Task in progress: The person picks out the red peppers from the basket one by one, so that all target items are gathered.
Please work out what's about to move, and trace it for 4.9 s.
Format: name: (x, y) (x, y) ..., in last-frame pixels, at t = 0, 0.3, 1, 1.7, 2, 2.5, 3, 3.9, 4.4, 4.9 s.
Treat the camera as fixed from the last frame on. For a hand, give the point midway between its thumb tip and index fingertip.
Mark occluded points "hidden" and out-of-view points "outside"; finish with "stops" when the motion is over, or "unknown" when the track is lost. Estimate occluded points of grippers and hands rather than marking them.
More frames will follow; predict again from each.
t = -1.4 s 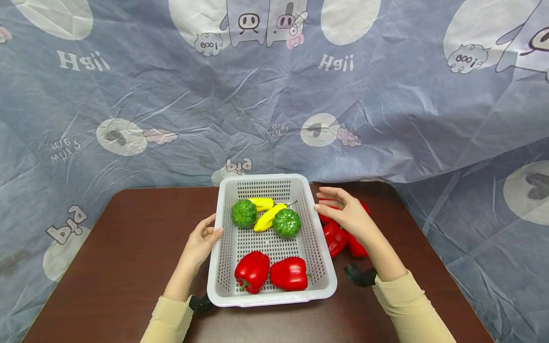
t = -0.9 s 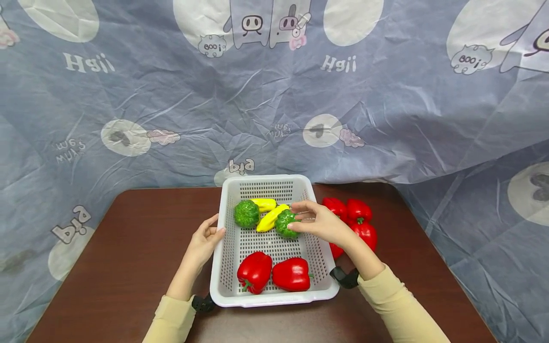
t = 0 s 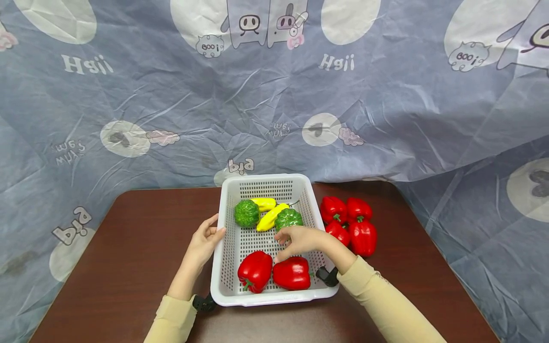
red bell pepper: (292, 273) (292, 275) (294, 275) (286, 253) (285, 245) (299, 231) (340, 222) (396, 260) (393, 269) (391, 268)
right hand: (281, 251) (286, 268) (295, 276) (289, 249) (290, 238) (307, 224) (351, 217) (406, 255) (403, 263) (399, 260)

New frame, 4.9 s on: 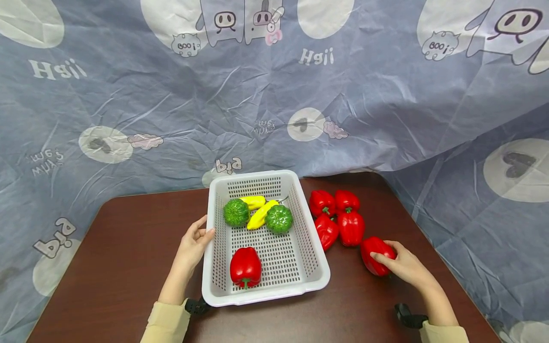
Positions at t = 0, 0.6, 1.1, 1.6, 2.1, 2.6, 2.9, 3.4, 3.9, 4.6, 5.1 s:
red bell pepper: (245, 268) (245, 268) (245, 268) (245, 268) (245, 268) (245, 268) (245, 268) (245, 268) (247, 268) (249, 266) (249, 254)
right hand: (386, 248) (385, 245) (381, 229) (343, 208) (293, 206) (266, 213) (257, 220) (245, 238) (244, 252) (246, 258) (247, 245)

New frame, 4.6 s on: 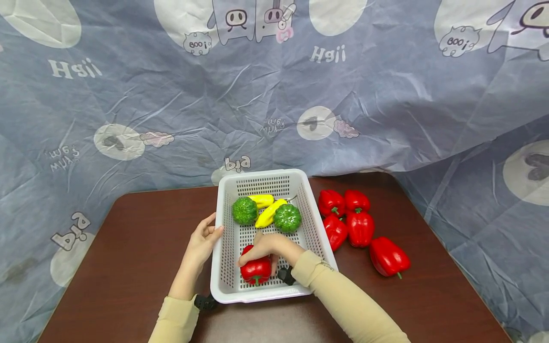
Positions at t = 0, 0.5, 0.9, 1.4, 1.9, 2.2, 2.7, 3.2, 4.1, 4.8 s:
red bell pepper: (256, 265) (256, 252) (258, 238) (281, 228) (318, 214) (341, 222) (358, 245) (358, 259) stops
right hand: (253, 257) (254, 244) (261, 229) (289, 219) (329, 207) (353, 214) (370, 237) (369, 253) (362, 258) (364, 258)

